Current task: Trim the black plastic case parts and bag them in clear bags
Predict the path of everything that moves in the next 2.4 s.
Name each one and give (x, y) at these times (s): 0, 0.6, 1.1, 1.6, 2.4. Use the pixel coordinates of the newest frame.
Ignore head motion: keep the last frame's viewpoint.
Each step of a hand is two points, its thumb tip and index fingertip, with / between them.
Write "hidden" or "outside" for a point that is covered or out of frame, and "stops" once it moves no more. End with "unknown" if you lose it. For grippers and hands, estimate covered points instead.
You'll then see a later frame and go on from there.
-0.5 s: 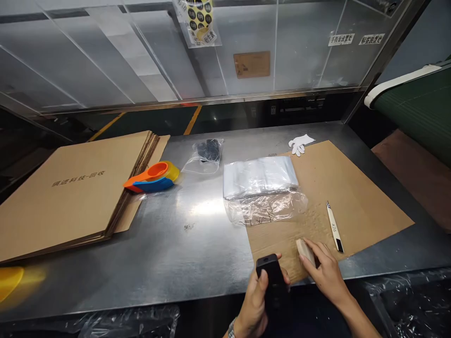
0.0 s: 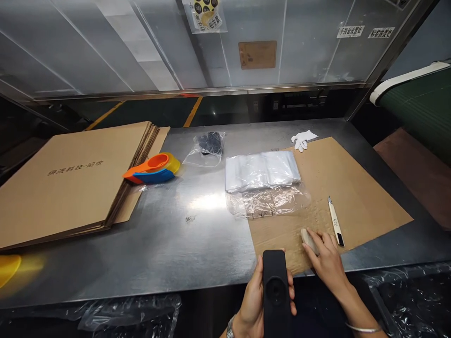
black plastic case: (276, 292) (276, 301) (278, 305) (280, 302) (285, 303)
left hand: (264, 255)/(288, 255) (259, 265)/(272, 247) (265, 262)/(275, 250) (265, 261)/(280, 251) (270, 266)/(277, 248)
right hand: (305, 244)/(306, 230) (293, 273)/(280, 256) (285, 272)/(278, 255) (285, 270)/(278, 255) (285, 282)/(281, 259)

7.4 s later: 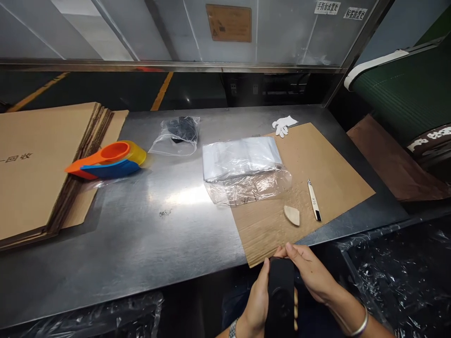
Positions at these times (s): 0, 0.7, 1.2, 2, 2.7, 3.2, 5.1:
black plastic case: (281, 296) (283, 296) (288, 303) (288, 300) (261, 267) (264, 276) (261, 283)
beige wedge-shaped pad: (292, 216) (292, 216) (292, 216) (292, 216) (292, 216) (289, 213) (271, 265)
right hand: (284, 244)/(275, 268) (284, 280)/(276, 263) (282, 302)/(285, 272) (276, 271)/(284, 267) (267, 276)/(272, 276) (287, 219)/(286, 208) (276, 280)/(267, 254)

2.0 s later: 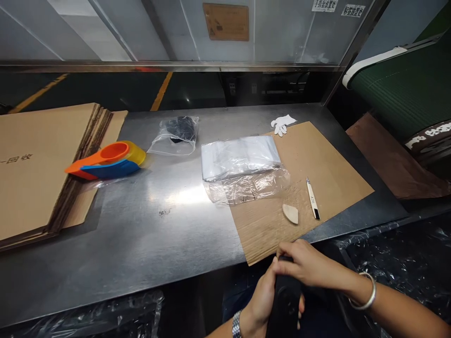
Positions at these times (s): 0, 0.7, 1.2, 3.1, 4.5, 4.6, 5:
black plastic case: (285, 297) (259, 264) (261, 273) (258, 280) (266, 260) (266, 263) (267, 258)
beige wedge-shaped pad: (290, 214) (290, 214) (287, 211) (268, 262) (277, 226) (282, 212) (287, 210)
left hand: (272, 253)/(300, 301) (238, 241)/(260, 228) (251, 304)/(269, 245) (235, 276)/(255, 255) (263, 261)/(270, 238) (278, 277)/(268, 241) (277, 262)/(263, 236)
right hand: (273, 268)/(281, 264) (265, 274)/(270, 274) (286, 218)/(284, 206) (273, 277)/(264, 252) (278, 232)/(269, 216) (281, 216)/(276, 204) (279, 247)/(271, 227)

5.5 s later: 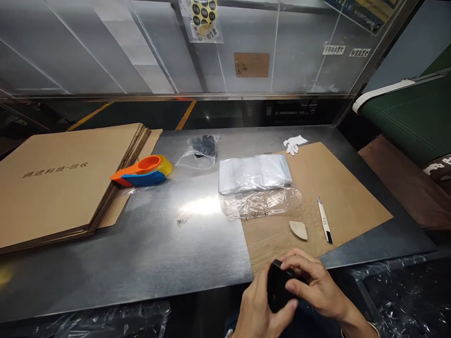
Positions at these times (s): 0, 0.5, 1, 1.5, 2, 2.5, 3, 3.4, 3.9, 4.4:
black plastic case: (280, 286) (281, 286) (267, 280) (259, 272) (255, 271) (246, 264) (239, 264) (238, 266) (237, 268) (232, 266)
white utility knife: (324, 221) (324, 221) (324, 221) (324, 221) (323, 216) (311, 234) (273, 311) (273, 315) (273, 317) (280, 284)
left hand: (295, 297)/(282, 263) (294, 304)/(284, 262) (258, 254)/(281, 276) (248, 252)/(269, 262) (246, 252)/(264, 261) (231, 249)/(251, 237) (220, 256)/(239, 234) (218, 261)/(238, 237) (219, 265)/(239, 241) (213, 259)/(232, 237)
right hand: (288, 285)/(281, 273) (289, 277)/(291, 276) (291, 249)/(290, 245) (281, 298)/(276, 298) (315, 222)/(319, 214) (307, 235)/(306, 229) (275, 314)/(280, 335) (273, 318)/(278, 337) (272, 320)/outside (287, 293)/(274, 278)

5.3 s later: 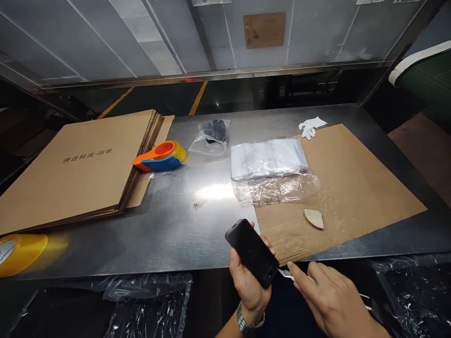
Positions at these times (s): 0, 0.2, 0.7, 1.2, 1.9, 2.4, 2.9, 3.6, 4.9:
black plastic case: (252, 253) (253, 252) (258, 251) (259, 253) (256, 250) (276, 259) (280, 262) (291, 282) (285, 273)
white utility knife: (300, 279) (302, 277) (305, 272) (299, 256) (273, 303) (283, 291) (286, 292) (303, 250) (306, 271)
left hand: (235, 246)/(252, 225) (236, 244)/(252, 224) (242, 237)/(260, 223) (243, 238)/(262, 226) (241, 239)/(265, 245) (265, 238)/(285, 241) (270, 242)/(288, 246) (278, 250)/(303, 280) (274, 249)/(293, 261)
right hand: (302, 282)/(289, 265) (302, 278)/(289, 262) (291, 272)/(290, 274) (290, 253)/(298, 269) (270, 292)/(272, 307) (276, 286)/(288, 296) (281, 284)/(291, 297) (289, 249)/(290, 244) (292, 287)/(291, 238)

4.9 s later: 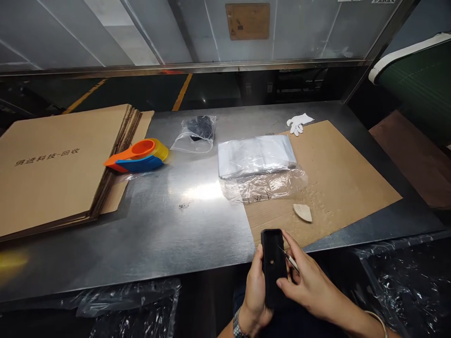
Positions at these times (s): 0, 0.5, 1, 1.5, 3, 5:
black plastic case: (275, 268) (272, 264) (272, 254) (276, 270) (282, 282) (279, 218)
white utility knife: (294, 264) (314, 250) (307, 235) (308, 261) (289, 267) (316, 189)
left hand: (264, 245)/(283, 255) (263, 239)/(287, 246) (254, 232)/(277, 242) (261, 253)/(257, 237) (272, 268)/(269, 247) (269, 193)/(275, 196)
right hand: (282, 281)/(281, 233) (296, 256)/(288, 234) (290, 236)/(288, 236) (313, 263)/(296, 258) (292, 270)/(285, 270) (271, 165)/(275, 169)

